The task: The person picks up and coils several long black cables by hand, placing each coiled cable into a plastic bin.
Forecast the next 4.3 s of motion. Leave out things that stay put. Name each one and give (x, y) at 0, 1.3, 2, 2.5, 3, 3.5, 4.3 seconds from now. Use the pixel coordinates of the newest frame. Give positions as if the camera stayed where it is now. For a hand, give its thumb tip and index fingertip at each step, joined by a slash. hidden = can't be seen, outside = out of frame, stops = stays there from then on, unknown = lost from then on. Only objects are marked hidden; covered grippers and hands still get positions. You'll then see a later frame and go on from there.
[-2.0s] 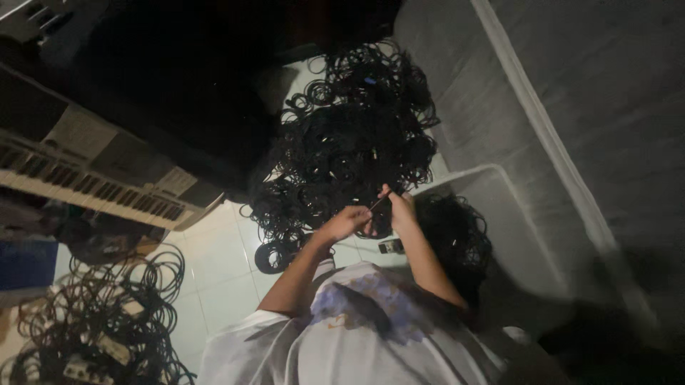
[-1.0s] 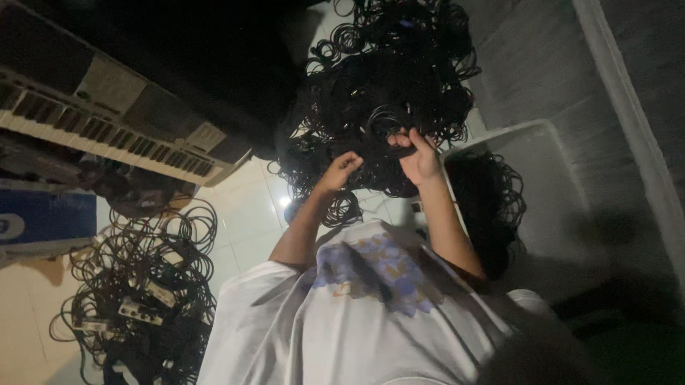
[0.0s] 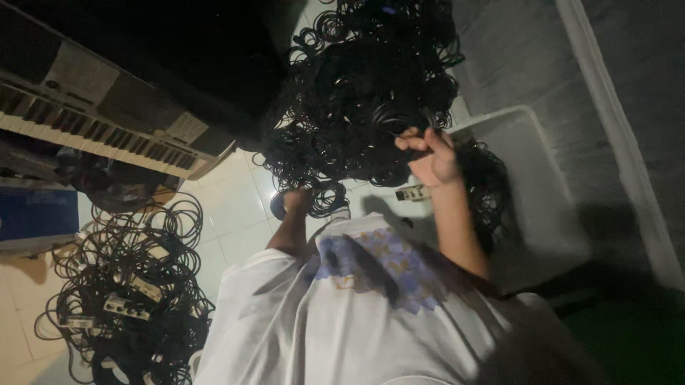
black cable: (402, 133) (376, 155) (405, 120) (400, 114) (362, 145) (370, 162) (363, 149)
left hand: (306, 179)/(307, 188) (361, 125)/(347, 123) (373, 152)/(364, 171) (354, 167)/(351, 185) (356, 167)/(355, 180) (358, 142)/(356, 156) (357, 161)/(353, 164)
right hand: (431, 130)/(417, 131) (377, 170)/(395, 159) (407, 112)/(407, 120) (416, 112)/(401, 108) (375, 144)/(369, 145) (372, 168)/(378, 169) (377, 151)/(370, 149)

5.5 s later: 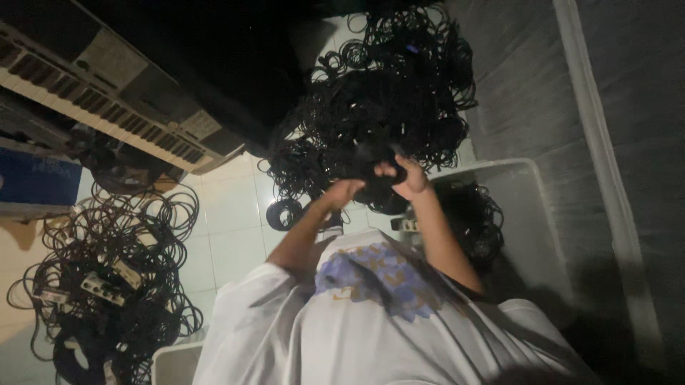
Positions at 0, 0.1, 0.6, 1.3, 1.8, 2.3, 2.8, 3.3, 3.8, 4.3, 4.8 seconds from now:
black cable: (379, 166) (364, 187) (374, 180) (365, 194) (376, 190) (378, 158) (368, 185) (380, 158) (366, 196) (384, 153) (377, 192)
left hand: (361, 186)/(362, 185) (356, 178)/(354, 179) (371, 168)/(373, 174) (360, 171)/(352, 172) (376, 175)/(372, 182) (369, 184)/(368, 186) (373, 153)/(361, 154) (373, 177)/(371, 190) (370, 172)/(362, 171) (379, 180)/(375, 192) (362, 169)/(354, 175)
right hand: (399, 155)/(384, 153) (377, 187)/(371, 184) (382, 160)/(371, 163) (370, 205)/(374, 204) (374, 186)/(381, 185) (396, 157)/(383, 154) (372, 202)/(376, 188) (401, 153)/(383, 152) (374, 212)/(373, 207) (416, 142)/(391, 147) (383, 198)/(381, 198)

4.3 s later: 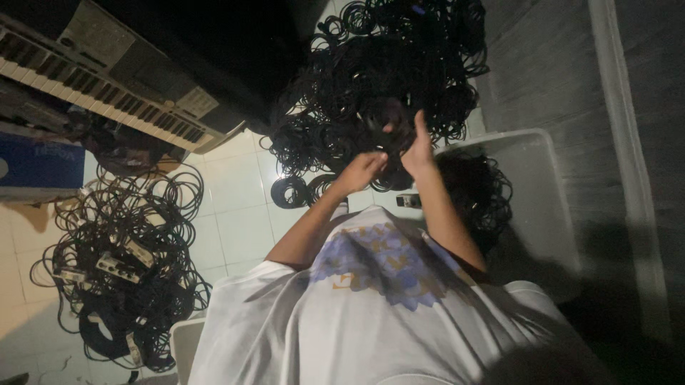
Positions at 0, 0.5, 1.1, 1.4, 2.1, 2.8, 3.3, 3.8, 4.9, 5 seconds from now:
black cable: (390, 128) (382, 170) (386, 135) (395, 136) (400, 126) (379, 162) (383, 165) (405, 123) (434, 124) (426, 132)
left hand: (384, 157)/(381, 169) (366, 146)/(359, 152) (385, 159)/(384, 171) (379, 160)/(377, 159) (396, 151)/(391, 161) (381, 138)/(374, 142) (378, 152)/(373, 153) (354, 181)/(354, 190) (381, 176)/(378, 184) (375, 178)/(373, 182)
right hand: (424, 116)/(397, 122) (388, 177)/(386, 176) (418, 119)/(392, 122) (426, 122)/(397, 115) (436, 120)/(408, 121) (380, 171)/(396, 179) (399, 140)/(396, 140) (439, 111)/(418, 120) (466, 119)/(440, 118) (462, 130)/(436, 130)

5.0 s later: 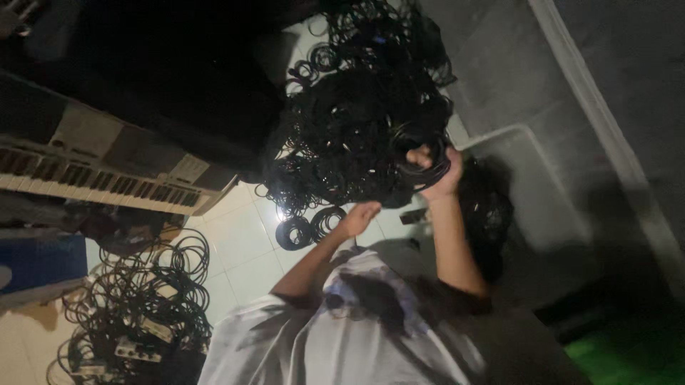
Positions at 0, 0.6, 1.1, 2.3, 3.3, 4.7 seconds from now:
black cable: (418, 156) (397, 198) (434, 181) (431, 190) (398, 211) (392, 199)
left hand: (379, 208)/(378, 211) (399, 175)/(389, 179) (400, 207)/(392, 213) (400, 210)/(395, 219) (437, 182)/(428, 173) (377, 191)/(389, 158)
right hand: (453, 150)/(428, 154) (393, 212)/(400, 210) (474, 182)/(450, 183) (474, 196)/(444, 193) (411, 212)/(390, 206) (422, 195)/(385, 190)

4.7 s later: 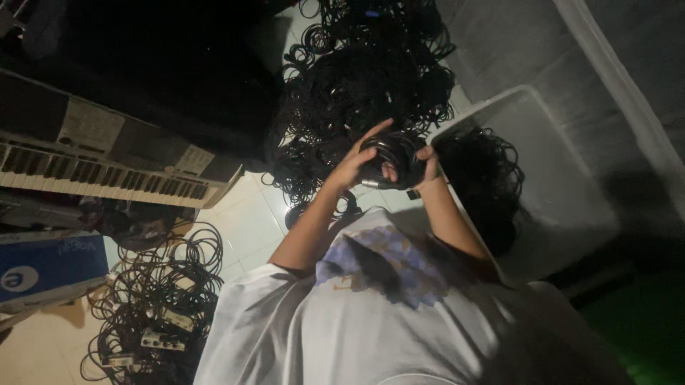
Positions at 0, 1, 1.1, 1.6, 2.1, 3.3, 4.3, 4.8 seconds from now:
black cable: (392, 160) (402, 161) (411, 160) (473, 175) (523, 201) (557, 230) (497, 230) (490, 231)
left hand: (376, 151)/(386, 119) (398, 152)/(391, 132) (405, 158)/(395, 133) (471, 169)/(469, 157) (530, 203)/(527, 177) (543, 223)/(552, 210) (488, 227)/(487, 223) (481, 228)/(482, 223)
right hand: (422, 154)/(384, 154) (412, 169)/(419, 144) (416, 171)/(425, 145) (478, 189)/(484, 169) (516, 211)/(526, 200) (548, 243)/(556, 243) (476, 236)/(478, 238) (464, 233)/(466, 235)

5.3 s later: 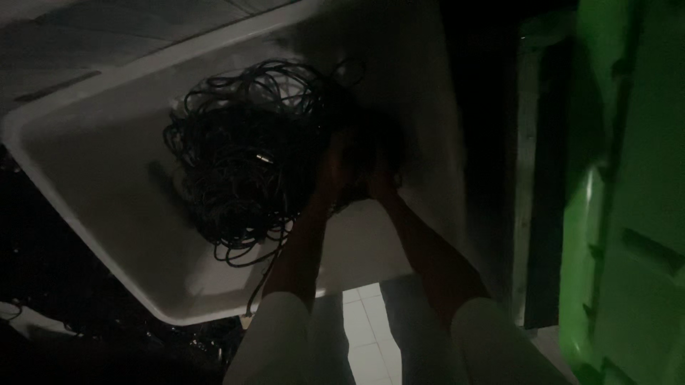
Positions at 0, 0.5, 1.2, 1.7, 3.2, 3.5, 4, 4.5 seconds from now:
black cable: (367, 147) (367, 144) (370, 148) (364, 183) hidden hidden hidden hidden
left hand: (352, 146)/(351, 127) (344, 147)/(340, 129) (354, 180)/(348, 147) (351, 250)/(335, 232) outside outside outside outside
right hand: (364, 160)/(369, 148) (355, 158)/(360, 146) (360, 170)/(363, 157) (364, 232)/(371, 207) outside outside outside outside

